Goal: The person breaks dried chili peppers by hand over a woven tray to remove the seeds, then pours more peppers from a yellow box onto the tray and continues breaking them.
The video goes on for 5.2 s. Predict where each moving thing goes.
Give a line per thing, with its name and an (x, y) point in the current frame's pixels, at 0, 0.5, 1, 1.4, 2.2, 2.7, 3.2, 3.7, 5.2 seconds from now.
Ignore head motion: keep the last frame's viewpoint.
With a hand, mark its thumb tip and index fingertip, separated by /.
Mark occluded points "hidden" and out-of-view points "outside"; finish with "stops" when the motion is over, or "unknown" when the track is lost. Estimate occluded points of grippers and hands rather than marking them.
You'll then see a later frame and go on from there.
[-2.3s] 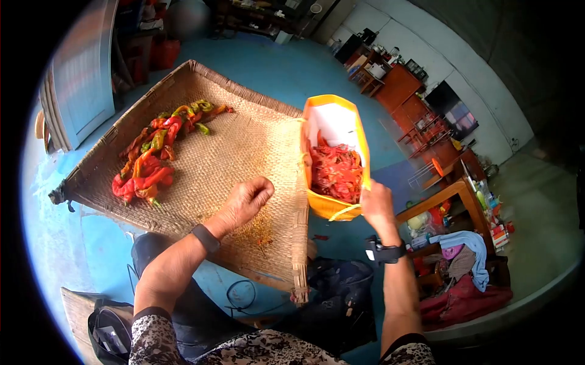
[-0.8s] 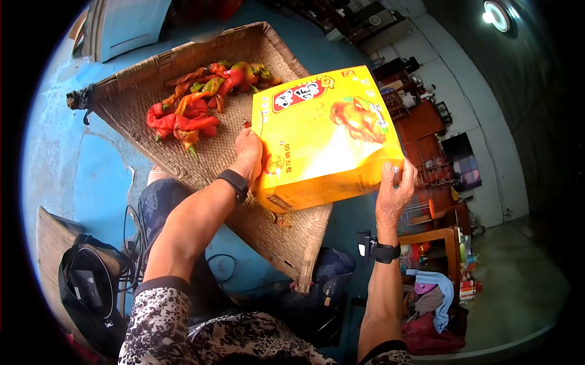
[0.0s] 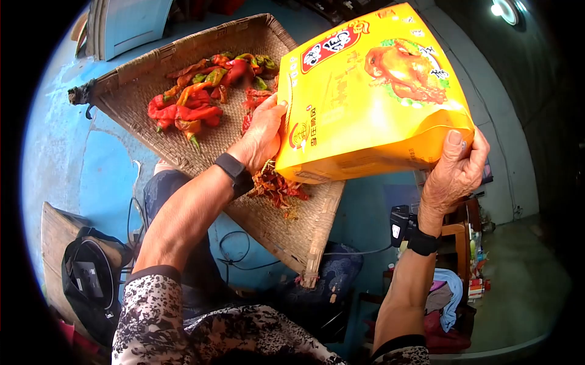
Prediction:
yellow printed box: (370, 96) (386, 90) (399, 104) (380, 149) (377, 172) (369, 175) (372, 177) (384, 183) (339, 212)
heap of dried red chili peppers: (270, 164) (279, 166) (280, 161) (279, 142) stops
left hand: (284, 99)/(294, 90) (297, 94)/(306, 82) (314, 102)/(325, 90) (338, 147)/(341, 128) (340, 179)/(342, 171) (309, 210)/(311, 203) (324, 191)/(328, 187) (305, 185)/(319, 175) (299, 194)/(310, 187)
right hand: (449, 125)/(460, 116) (469, 123)/(488, 111) (495, 161)/(503, 150) (428, 204)/(435, 201) (328, 198)/(339, 192) (377, 204)/(379, 200) (390, 207)/(388, 201) (408, 213)/(406, 208) (347, 233)/(346, 227)

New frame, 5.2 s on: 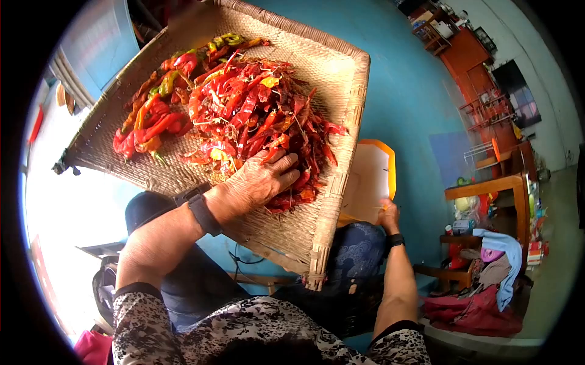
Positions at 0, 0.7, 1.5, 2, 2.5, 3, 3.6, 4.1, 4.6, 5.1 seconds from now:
yellow printed box: (369, 181) (368, 178) (384, 184) stops
dried red chili pepper: (335, 130) (335, 130) (347, 121) (356, 114) (385, 136) hidden hidden hidden hidden hidden
left hand: (283, 182)/(297, 168) (279, 196)/(296, 187) (294, 166)/(308, 152) (259, 133)/(269, 123) (258, 150)/(269, 142) (257, 154)/(270, 145) (263, 152)/(273, 146) (278, 142)/(290, 132) (273, 157)/(281, 147) (258, 123)/(254, 116)
right hand: (382, 205)/(380, 198) (373, 201)/(372, 201) (330, 133)/(328, 128) (370, 115)/(372, 104) (401, 136)/(404, 135) (324, 122)/(318, 100) (333, 121)/(338, 130) (369, 130)/(372, 119) (309, 121)/(307, 115) (384, 122)/(388, 118)

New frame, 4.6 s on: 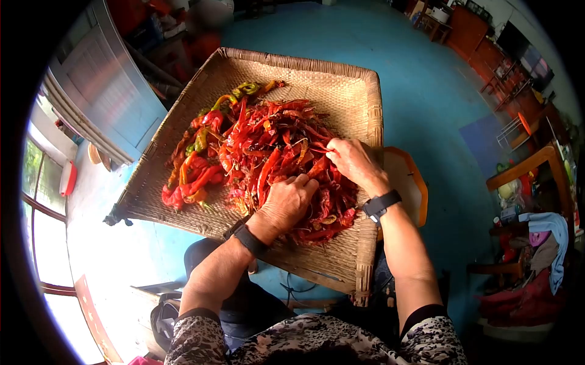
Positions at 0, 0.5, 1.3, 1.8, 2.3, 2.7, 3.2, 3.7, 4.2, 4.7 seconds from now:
dried red chili pepper: hidden hidden hidden hidden hidden hidden hidden (340, 160) (405, 157) hidden
left hand: (307, 192)/(313, 181) (287, 166)/(283, 161) (281, 149)/(275, 121) (304, 178)/(314, 164) (313, 186)/(325, 176) (306, 188)/(318, 179) (292, 167)/(299, 158) (303, 187)/(315, 176) (323, 198)/(328, 184) (306, 165)/(311, 161)
right hand: (333, 153)/(331, 147) (400, 138)/(403, 132) (328, 180)/(323, 171) (360, 148)/(359, 150) (390, 143)/(392, 135) (355, 135)/(354, 142) (382, 154)/(385, 143) (353, 162)/(353, 166) (412, 148)/(416, 144) (347, 176)/(348, 171)

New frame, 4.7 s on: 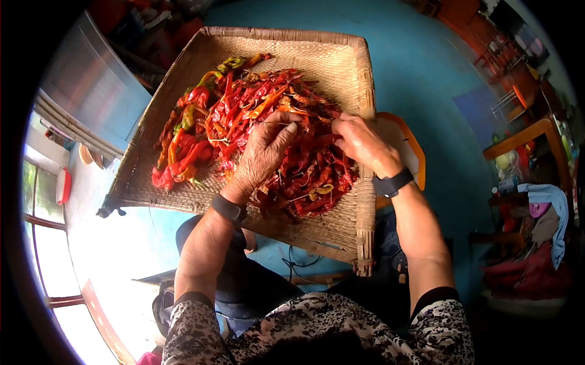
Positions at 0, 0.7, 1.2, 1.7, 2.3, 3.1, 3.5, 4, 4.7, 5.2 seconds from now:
dried red chili pepper: hidden hidden hidden hidden hidden hidden hidden (292, 136) (409, 97) hidden
left hand: (294, 125)/(300, 122) (306, 130)/(313, 122) (296, 139)/(292, 117) (287, 147)/(298, 126) (316, 175)/(328, 159) (294, 149)/(297, 135) (298, 151)/(307, 134) (290, 146)/(289, 117) (305, 161)/(307, 145) (292, 160)/(296, 151)
right hand: (339, 137)/(340, 133) (348, 132)/(348, 115) (336, 132)/(336, 116) (357, 107)/(355, 99) (318, 133)/(309, 116) (362, 106)/(359, 112) (390, 104)/(393, 96) (292, 143)/(291, 137) (423, 90)/(424, 91) (323, 135)/(323, 122)

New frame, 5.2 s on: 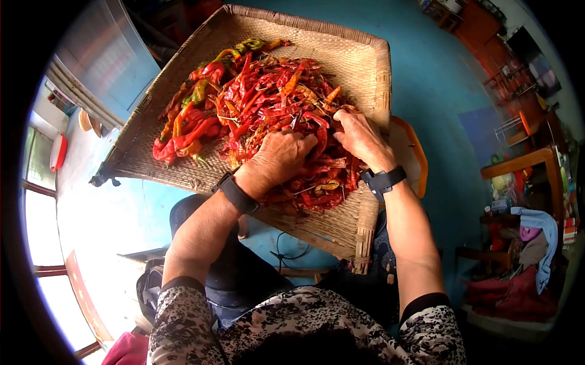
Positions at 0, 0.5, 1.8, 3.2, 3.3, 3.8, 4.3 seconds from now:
dried red chili pepper: (336, 125) (371, 104) hidden hidden hidden hidden hidden
dried red chili pepper: hidden hidden hidden (328, 133) (339, 125) hidden hidden
left hand: (304, 149)/(309, 140) (317, 150)/(312, 135) (306, 146)/(307, 137) (324, 137)/(318, 131) (325, 143)/(322, 133) (312, 152)/(316, 141) (302, 149)/(306, 139)
right hand: (337, 129)/(339, 116) (385, 110)/(378, 106) (398, 102)/(402, 95) (335, 129)/(337, 127) (356, 112)/(356, 114) (359, 133)/(364, 126) (343, 130)/(342, 121)

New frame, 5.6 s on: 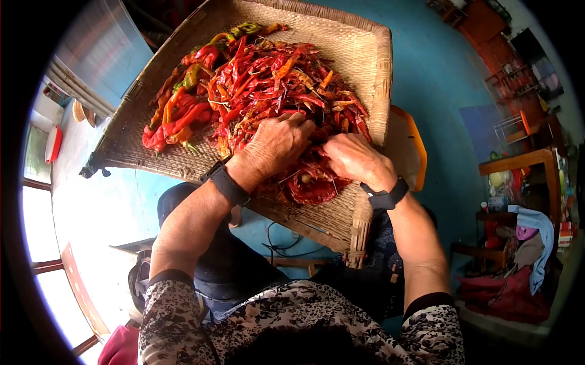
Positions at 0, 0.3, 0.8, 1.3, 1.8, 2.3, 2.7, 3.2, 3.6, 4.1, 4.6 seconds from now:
dried red chili pepper: hidden (339, 125) (405, 101) hidden hidden hidden hidden hidden hidden hidden hidden
dried red chili pepper: hidden hidden hidden hidden (337, 122) (360, 102) (413, 95) hidden hidden hidden hidden
dried orange chili pepper: hidden hidden hidden hidden hidden hidden (344, 140) (343, 114) (383, 105) (415, 115) hidden
left hand: (302, 139)/(307, 125) (304, 136)/(313, 120) (325, 156)/(327, 141) (315, 170)/(306, 160) (312, 160)/(305, 148) (307, 151)/(307, 145) (317, 144)/(322, 132) (321, 132)/(321, 123) (317, 148)/(316, 139) (300, 127)/(306, 116) (290, 126)/(290, 121)
right hand: (335, 153)/(337, 153) (350, 124)/(350, 121) (410, 104)/(422, 91) (334, 137)/(325, 127) (344, 126)/(345, 123) (357, 102)/(355, 110) (412, 88)/(412, 89) (333, 129)/(334, 120) (352, 95)/(348, 93) (417, 118)/(424, 111) (343, 124)/(354, 124)

